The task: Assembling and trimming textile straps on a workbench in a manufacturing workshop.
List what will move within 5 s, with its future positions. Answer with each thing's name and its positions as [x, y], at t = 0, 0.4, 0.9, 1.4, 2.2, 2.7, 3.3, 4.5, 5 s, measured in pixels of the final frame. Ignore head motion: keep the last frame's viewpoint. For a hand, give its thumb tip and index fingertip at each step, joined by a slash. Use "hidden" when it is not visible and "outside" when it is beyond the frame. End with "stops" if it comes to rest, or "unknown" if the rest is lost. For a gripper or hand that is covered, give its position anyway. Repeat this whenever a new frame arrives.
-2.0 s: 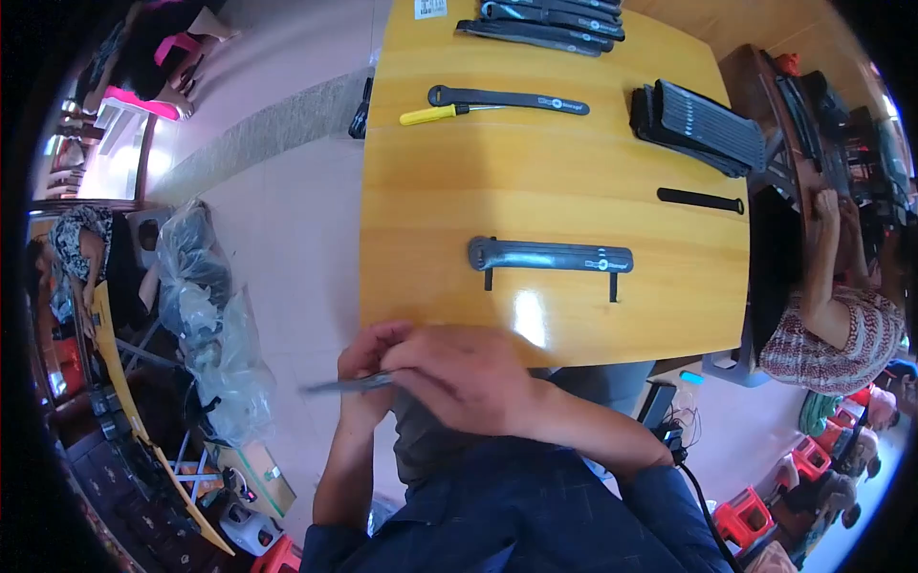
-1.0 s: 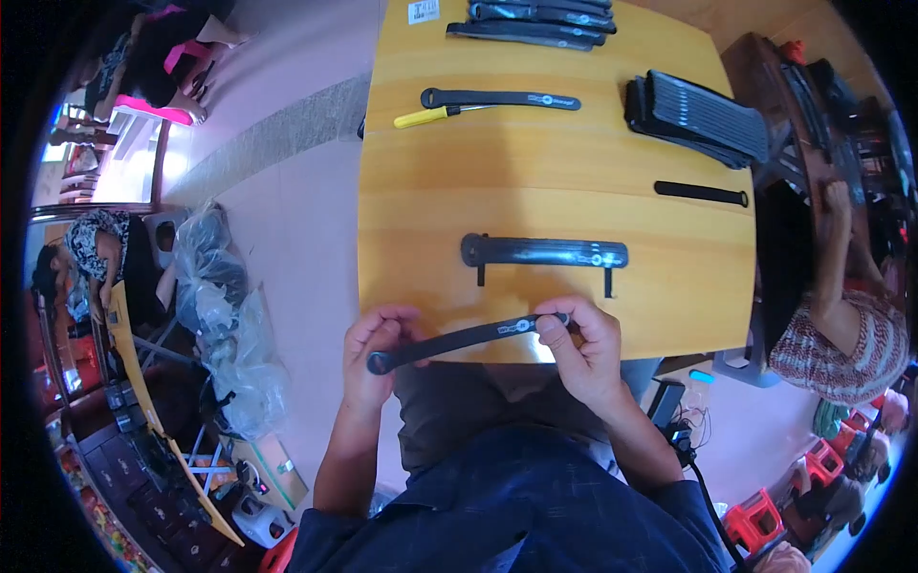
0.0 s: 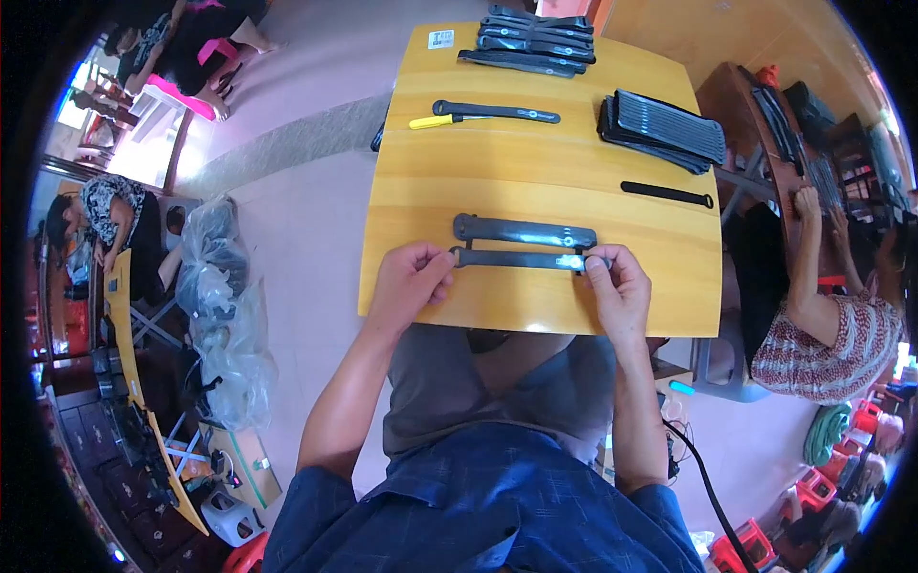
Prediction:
black hook-and-loop strap with logo: [525, 259] [527, 244] [527, 244] [527, 242] [531, 235] stops
left hand: [448, 254]/[450, 268] [454, 239]/[454, 256] [456, 241]/[455, 254] [458, 236]/[455, 254] [466, 231]/[462, 251] [464, 230]/[462, 253] [458, 234]/[455, 251] [458, 230]/[454, 248] [460, 234]/[451, 228]
right hand: [589, 256]/[588, 254] [593, 243]/[589, 241] [593, 243]/[589, 244] [594, 239]/[590, 242] [600, 229]/[595, 233] [597, 233]/[595, 237] [591, 239]/[593, 243] [587, 234]/[593, 239] [586, 238]/[599, 226]

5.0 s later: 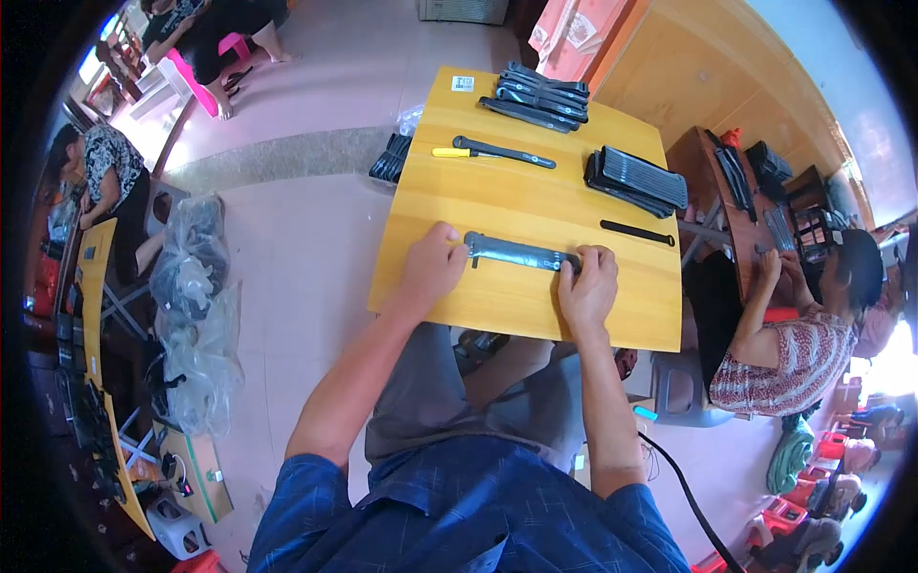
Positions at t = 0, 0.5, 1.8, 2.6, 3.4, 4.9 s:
left hand: [463, 251]/[454, 247] [542, 317]/[537, 258] [474, 286]/[460, 239] [475, 285]/[462, 239] [481, 298]/[465, 248] [472, 310]/[457, 262]
right hand: [568, 264]/[579, 255] [522, 296]/[529, 258] [520, 290]/[530, 256] [532, 294]/[552, 263] [541, 306]/[556, 272] [537, 319]/[555, 283]

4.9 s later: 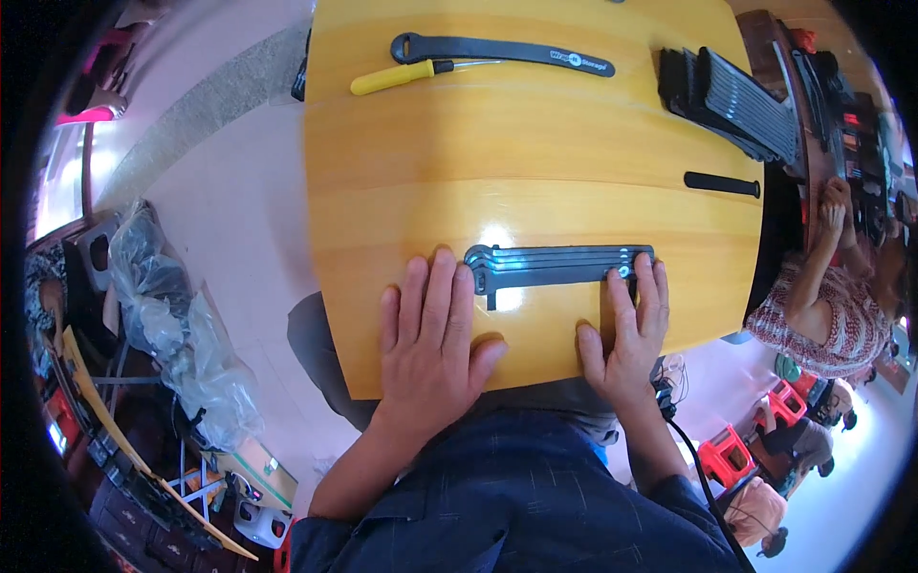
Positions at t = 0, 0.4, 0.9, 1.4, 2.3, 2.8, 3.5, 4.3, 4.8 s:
black hook-and-loop strap with logo: [723, 183] [723, 183] [723, 183] [723, 183] [723, 183] [719, 178] [682, 334] [637, 402] [595, 350]
left hand: [496, 344]/[457, 274] [491, 318]/[460, 253] [481, 289]/[451, 230] [472, 275]/[442, 220] [435, 308]/[395, 253] [478, 414]/[473, 391] [530, 422]/[538, 399] [526, 413]/[531, 404] [473, 340]/[479, 348]
right hand: [585, 323]/[611, 273] [583, 306]/[608, 263] [575, 285]/[600, 242] [570, 284]/[596, 238] [581, 266]/[616, 216] [664, 189]/[686, 156] [649, 337]/[662, 328] [669, 356]/[658, 340] [655, 305]/[645, 293]

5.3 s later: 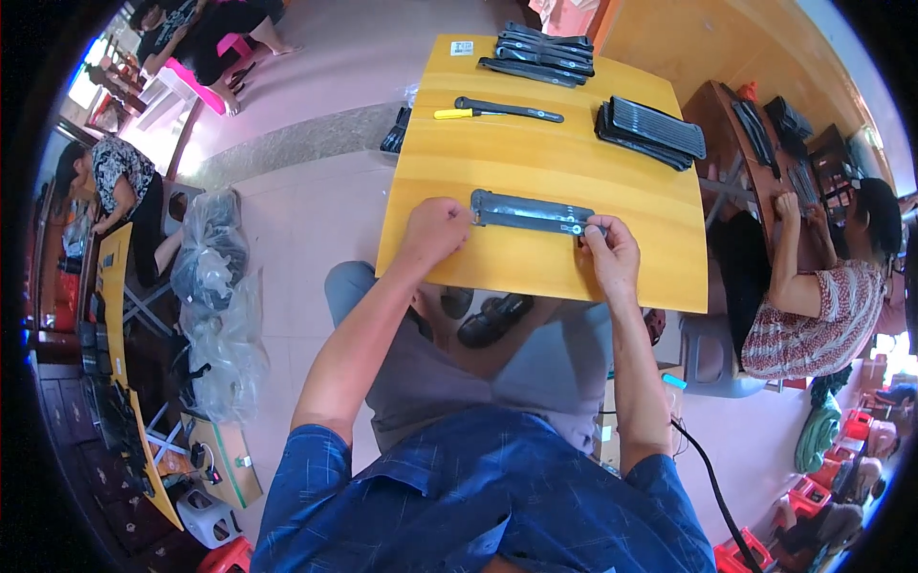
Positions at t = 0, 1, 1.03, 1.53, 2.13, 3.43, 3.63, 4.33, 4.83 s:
black hook-and-loop strap with logo: [531, 222] [532, 215] [531, 215] [531, 210] [447, 209] [562, 262] [563, 259] [542, 227] [533, 216]
left hand: [469, 214]/[465, 229] [473, 208]/[465, 217] [473, 208]/[465, 215] [531, 217]/[524, 206] [422, 204]/[428, 209] [490, 280]/[482, 249] [484, 258]/[481, 251] [472, 222]/[469, 238] [474, 212]/[467, 219]
right hand: [588, 226]/[586, 220] [593, 219]/[589, 216] [592, 219]/[589, 215] [529, 210]/[530, 202] [546, 231]/[547, 215] [561, 249]/[549, 243] [558, 245]/[546, 241] [534, 222]/[533, 220] [533, 215]/[535, 218]

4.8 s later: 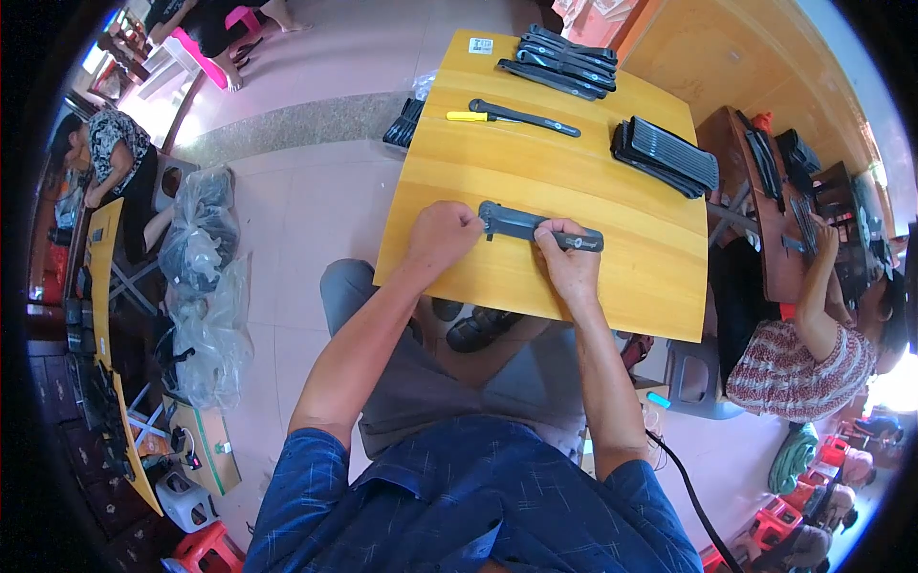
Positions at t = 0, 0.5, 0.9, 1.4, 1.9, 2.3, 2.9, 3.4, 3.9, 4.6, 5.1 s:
black hook-and-loop strap with logo: [541, 235] [540, 236] [540, 233] [541, 232] [543, 232] [544, 230] [444, 216] [541, 224] stops
left hand: [479, 222]/[470, 229] [478, 223]/[469, 229] [478, 225]/[470, 234] [481, 224]/[472, 233] [482, 223]/[474, 231] [482, 222]/[474, 228] [480, 216]/[473, 212] [455, 223]/[459, 223] [465, 227]/[465, 226] [467, 233]/[467, 229] [468, 234]/[468, 231]
right hand: [539, 231]/[540, 233] [539, 231]/[540, 235] [538, 230]/[541, 234] [540, 228]/[541, 233] [540, 229]/[543, 233] [537, 225]/[536, 230] [452, 211]/[454, 209] [540, 217]/[539, 220] [544, 224]/[544, 227] stops

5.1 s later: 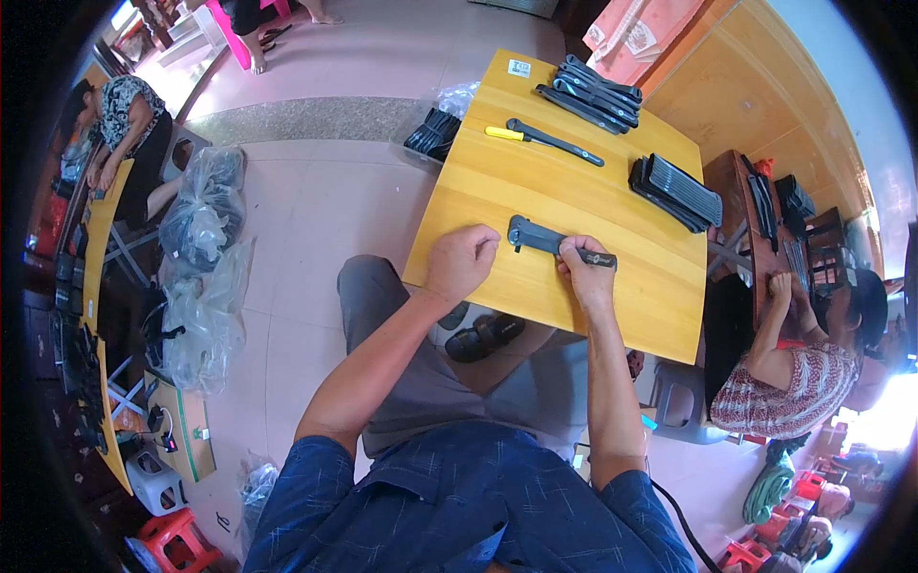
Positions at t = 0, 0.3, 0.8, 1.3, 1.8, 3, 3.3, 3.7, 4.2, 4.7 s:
left hand: [494, 244]/[494, 241] [495, 243]/[495, 240] [494, 242]/[494, 238] [493, 243]/[493, 238] [493, 244]/[493, 239] [521, 281]/[518, 235] [518, 279]/[517, 234] [514, 280]/[515, 235] [508, 280]/[510, 236] [504, 282]/[506, 238]
right hand: [563, 242]/[562, 247] [563, 243]/[561, 248] [562, 243]/[561, 249] [561, 245]/[560, 249] [560, 246]/[559, 250] [559, 245]/[559, 249] [575, 251]/[574, 254] [603, 265]/[601, 268] [601, 266]/[603, 270] [600, 270]/[605, 275]

